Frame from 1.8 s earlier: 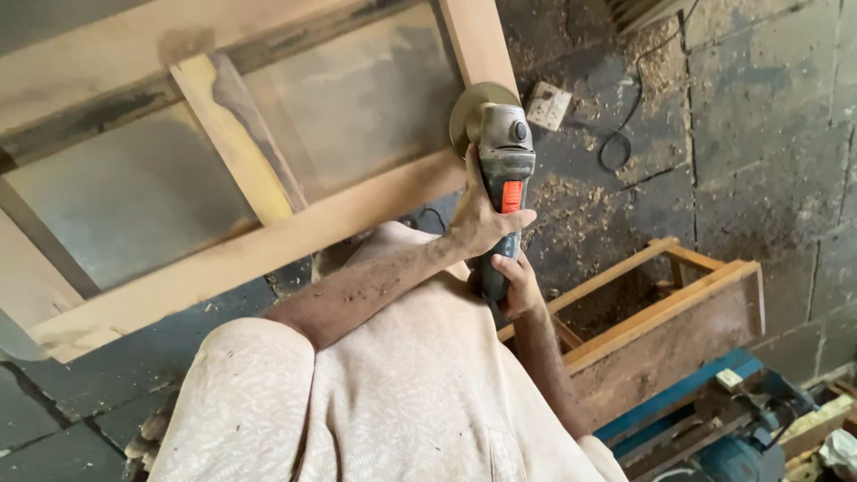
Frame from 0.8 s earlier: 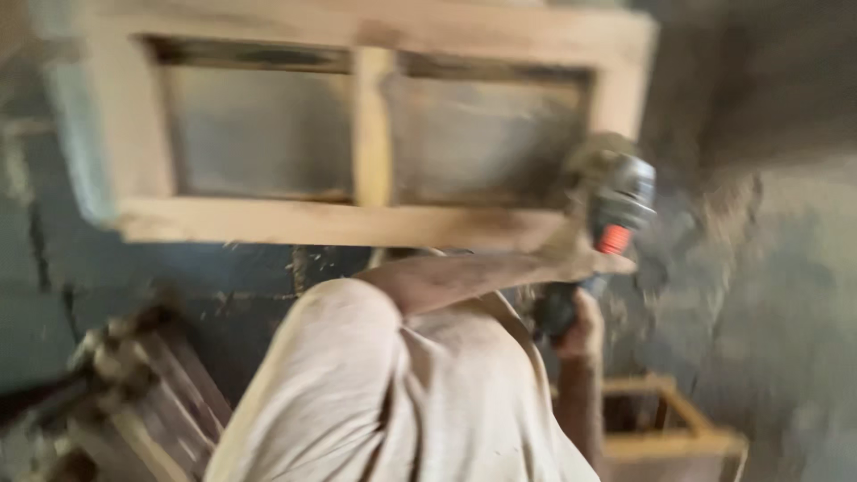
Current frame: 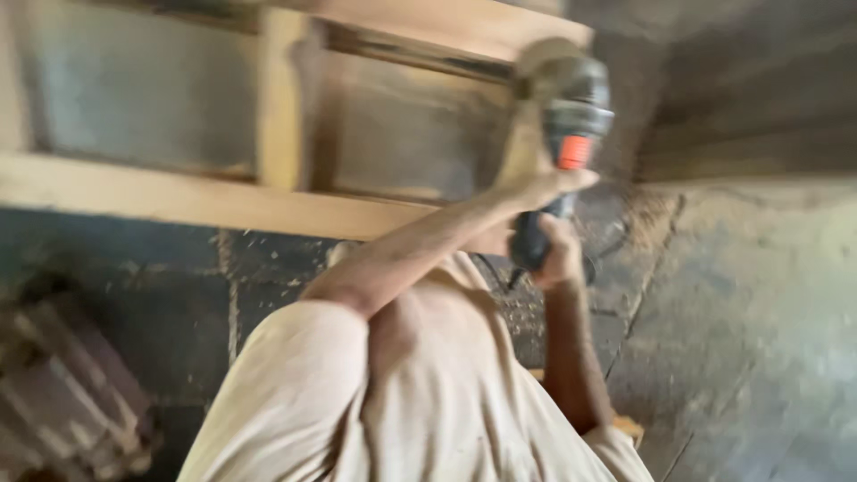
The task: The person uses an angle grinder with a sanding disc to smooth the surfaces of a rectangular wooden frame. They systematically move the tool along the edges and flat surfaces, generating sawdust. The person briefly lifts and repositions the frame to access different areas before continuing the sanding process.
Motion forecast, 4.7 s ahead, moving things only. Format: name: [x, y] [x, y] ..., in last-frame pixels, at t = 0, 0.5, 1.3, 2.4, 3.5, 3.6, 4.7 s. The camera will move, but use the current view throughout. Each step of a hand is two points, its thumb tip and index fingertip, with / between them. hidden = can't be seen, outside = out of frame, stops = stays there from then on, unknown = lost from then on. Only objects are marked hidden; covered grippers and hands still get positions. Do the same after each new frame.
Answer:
angle grinder with sanding disc: [566, 138] [511, 197] [420, 225] [434, 274] [441, 203] [432, 202] [507, 215]
left hand: [587, 176]/[549, 96] [535, 236]/[481, 165] [442, 263]/[385, 187] [463, 312]/[402, 241] [459, 223]/[454, 199] [452, 226]/[449, 201] [525, 238]/[513, 218]
right hand: [546, 220]/[529, 213] [501, 274]/[491, 259] [430, 294]/[421, 280] [437, 349]/[435, 318] [413, 275]/[424, 250] [405, 278]/[417, 252] [478, 281]/[478, 259]

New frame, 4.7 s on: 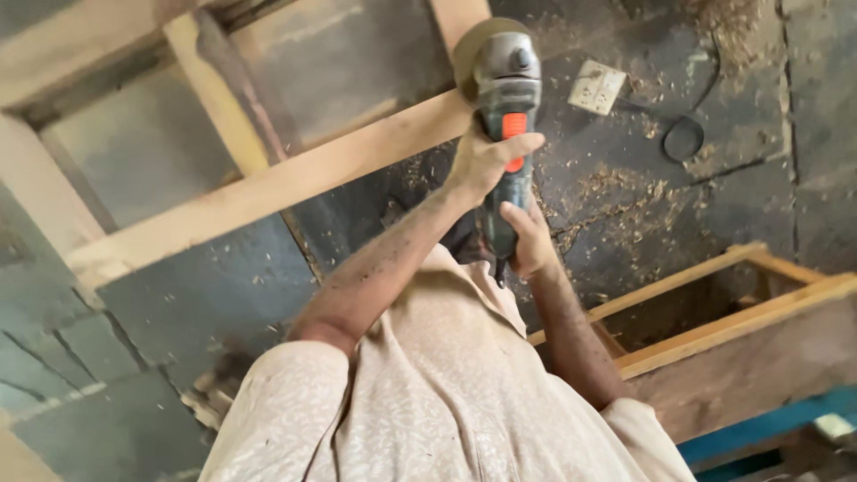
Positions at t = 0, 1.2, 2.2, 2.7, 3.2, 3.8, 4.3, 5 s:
angle grinder with sanding disc: [506, 123] [341, 196] [218, 280] [303, 249] [347, 224] [397, 210] [444, 171] [539, 121]
left hand: [532, 140]/[515, 122] [355, 207]/[330, 191] [218, 281]/[210, 269] [312, 257]/[298, 246] [363, 233]/[342, 220] [416, 222]/[387, 202] [477, 178]/[437, 163] [578, 138]/[525, 112]
right hand: [503, 207]/[500, 182] [397, 259]/[388, 248] [288, 318]/[288, 281] [375, 297]/[371, 269] [417, 277]/[410, 249] [456, 274]/[451, 246] [502, 242]/[493, 217] [568, 207]/[547, 198]

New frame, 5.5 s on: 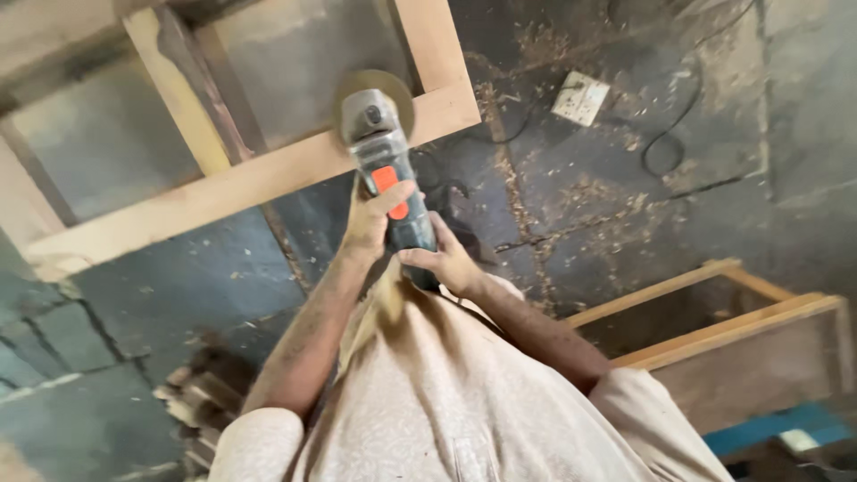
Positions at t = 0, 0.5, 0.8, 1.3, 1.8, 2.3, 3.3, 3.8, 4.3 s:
angle grinder with sanding disc: [386, 169] [449, 132] [464, 133] [385, 181] [186, 267] [405, 196] [479, 68] [460, 29] [454, 35]
left hand: [411, 186]/[399, 164] [469, 146]/[459, 130] [485, 151]/[469, 126] [401, 200]/[383, 170] [208, 275]/[198, 259] [432, 206]/[405, 184] [506, 90]/[482, 52] [486, 8]/[477, 2] [476, 7]/[476, 5]
right hand: [405, 255]/[409, 220] [453, 212]/[458, 186] [460, 218]/[462, 190] [404, 262]/[398, 240] [265, 323]/[281, 265] [432, 270]/[428, 238] [471, 161]/[464, 144] [448, 96]/[438, 84] [445, 94]/[434, 86]

